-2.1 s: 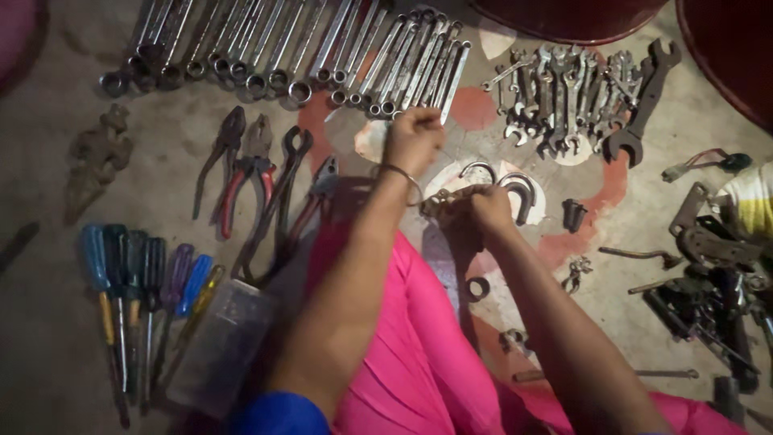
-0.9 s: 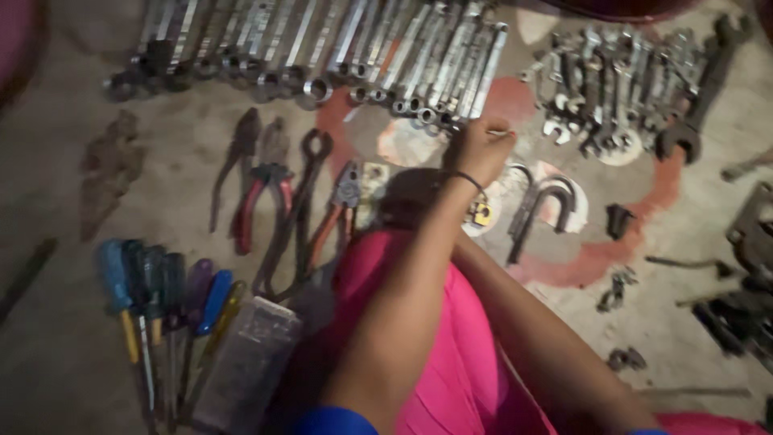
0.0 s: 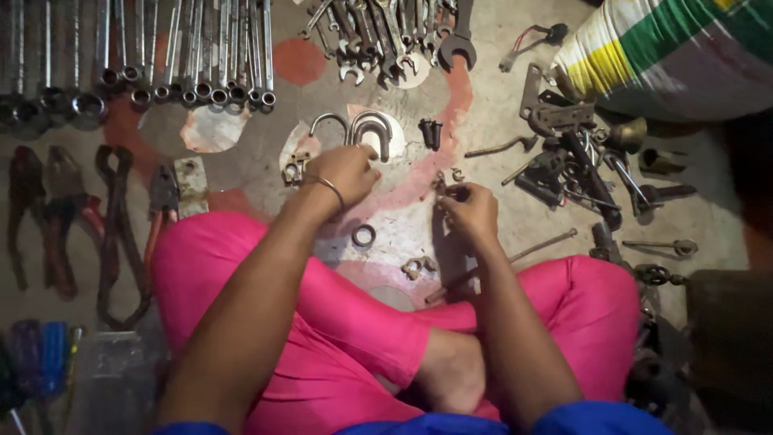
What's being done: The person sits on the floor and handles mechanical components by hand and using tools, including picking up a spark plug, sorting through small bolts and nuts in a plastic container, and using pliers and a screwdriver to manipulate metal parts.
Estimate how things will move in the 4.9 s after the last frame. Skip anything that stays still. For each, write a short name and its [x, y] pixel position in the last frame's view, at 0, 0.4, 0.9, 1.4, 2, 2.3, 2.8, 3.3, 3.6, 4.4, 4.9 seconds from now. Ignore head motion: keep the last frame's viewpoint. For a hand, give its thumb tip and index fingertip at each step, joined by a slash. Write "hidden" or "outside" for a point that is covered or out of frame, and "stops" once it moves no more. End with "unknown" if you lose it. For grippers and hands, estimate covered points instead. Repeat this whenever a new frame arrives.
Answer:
small dark metal clamp part: [443, 191] [437, 190] [423, 162] [427, 186] [427, 202] [426, 199] [425, 194] [428, 202] [429, 202] [417, 202] [394, 193]
left hand: [379, 175]/[376, 161] [421, 194]/[417, 183] [418, 174]/[413, 170] [411, 188]/[409, 180] [425, 216]/[427, 192] [419, 210]/[425, 185] [426, 209]/[432, 179] [431, 209]/[435, 190] [429, 201]/[428, 217] [417, 193]/[431, 208] [398, 183]/[404, 198]
right hand: [441, 201]/[448, 194] [443, 201]/[436, 190] [450, 195]/[435, 185] [453, 192]/[435, 188] [449, 198]/[437, 194] [447, 200]/[437, 195] [457, 201]/[443, 192] [439, 210]/[433, 202] [449, 198]/[444, 188] [440, 203]/[440, 193] [447, 229]/[446, 206]

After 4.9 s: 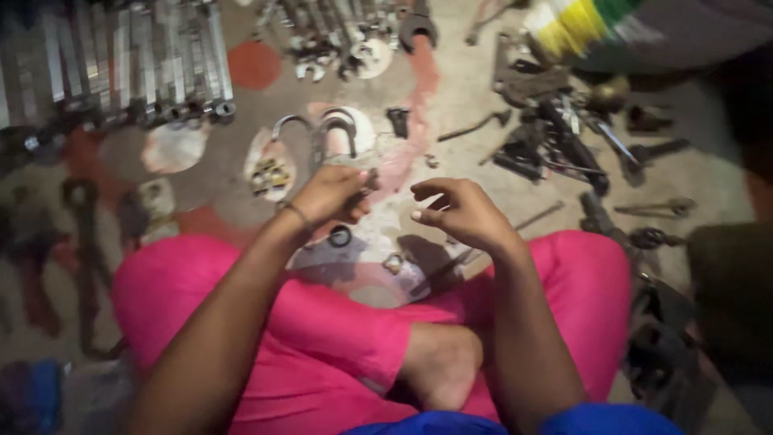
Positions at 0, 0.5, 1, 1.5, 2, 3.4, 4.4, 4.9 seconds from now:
small dark metal clamp part: [366, 184] [331, 162] [175, 111] hidden hidden [387, 195] [365, 177] [369, 165]
small yellow screwdriver: [77, 392] [77, 392] [77, 392] [77, 392] [54, 347] [397, 148] [435, 127] [414, 173]
left hand: [365, 173]/[375, 188] [338, 146]/[336, 164] [181, 89]/[191, 99] [9, 281]/outside [39, 349]/[19, 359] [389, 177]/[404, 180] [364, 154]/[379, 155] [363, 143]/[380, 144]
right hand: [417, 214]/[416, 191] [483, 206]/[484, 183] [248, 215]/[244, 187] [75, 273]/[98, 260] [62, 280]/[83, 259] [428, 177]/[416, 181] [448, 141]/[446, 125] [415, 176]/[416, 170]

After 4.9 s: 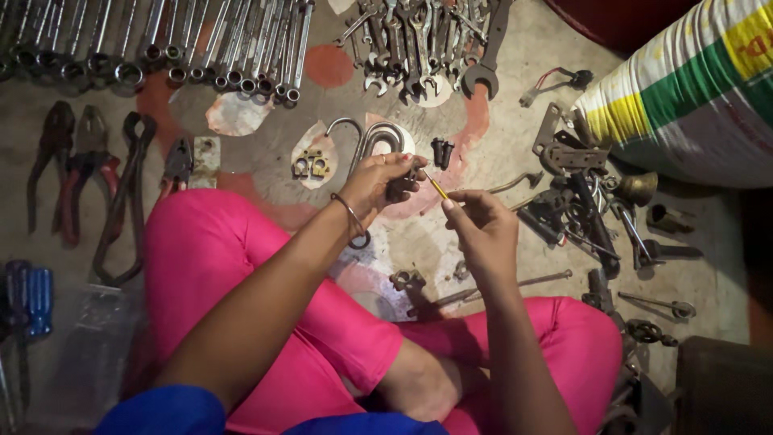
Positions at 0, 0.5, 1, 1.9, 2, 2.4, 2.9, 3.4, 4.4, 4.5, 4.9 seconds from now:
small dark metal clamp part: [406, 180] [407, 178] [427, 179] [433, 190] [430, 184] [428, 184] [432, 185] [431, 184] [429, 185] [425, 184] [423, 184]
small yellow screwdriver: [447, 201] [453, 202] [461, 214] [475, 206] [465, 212] [459, 213] [459, 214] [456, 215] [455, 214] [453, 220] [451, 229]
left hand: [408, 159]/[422, 164] [415, 164]/[425, 161] [428, 183]/[436, 171] [436, 193]/[443, 183] [428, 183]/[435, 173] [429, 179]/[438, 171] [432, 182]/[440, 174] [432, 184]/[438, 176] [432, 179]/[439, 173] [427, 173]/[434, 170] [423, 172]/[429, 175]
right hand: [449, 204]/[450, 198] [444, 208]/[453, 196] [460, 226]/[464, 208] [461, 210]/[463, 199] [471, 215]/[454, 215] [467, 212]/[445, 224] [468, 212]/[444, 226] [458, 222]/[446, 223] [452, 218]/[449, 218] [457, 216]/[445, 212] [454, 214]/[441, 203]

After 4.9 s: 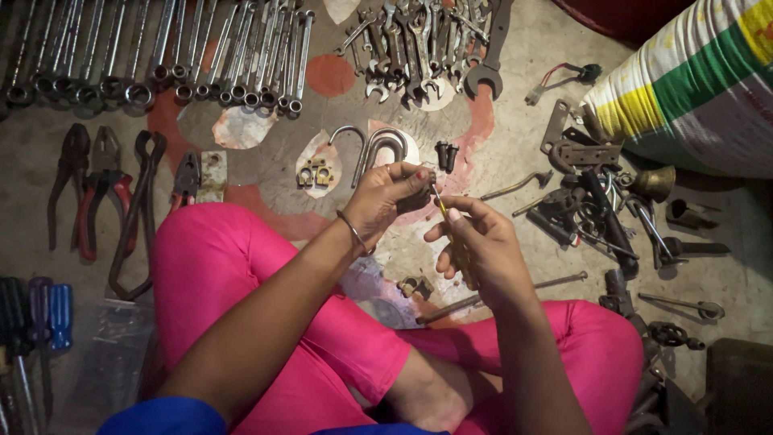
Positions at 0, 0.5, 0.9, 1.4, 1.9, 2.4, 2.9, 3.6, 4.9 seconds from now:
small yellow screwdriver: [452, 230] [450, 220] [451, 215] [450, 214] [459, 237] [460, 246] [450, 222] [459, 246] [439, 215]
left hand: [421, 173]/[427, 177] [426, 179]/[431, 175] [428, 183]/[431, 177] [425, 184]/[429, 178] [428, 187]/[431, 180] [430, 191]/[434, 183] [430, 191]/[434, 184] [422, 180]/[430, 176] [423, 187]/[426, 180]
right hand: [453, 215]/[440, 204] [454, 215]/[443, 205] [452, 215]/[448, 206] [449, 214]/[456, 219] [455, 218]/[449, 215] [451, 220]/[450, 220] [446, 219]/[451, 221] [456, 219]/[439, 217] [437, 218]/[438, 203]

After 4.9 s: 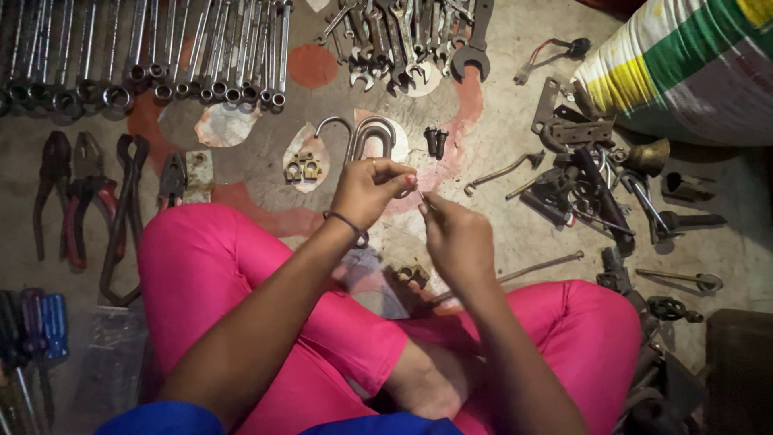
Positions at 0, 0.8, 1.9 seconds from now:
small yellow screwdriver: [428, 207] [453, 239] [430, 202]
right hand: [425, 210]/[426, 195] [449, 205]/[426, 206] [433, 216]/[431, 196]

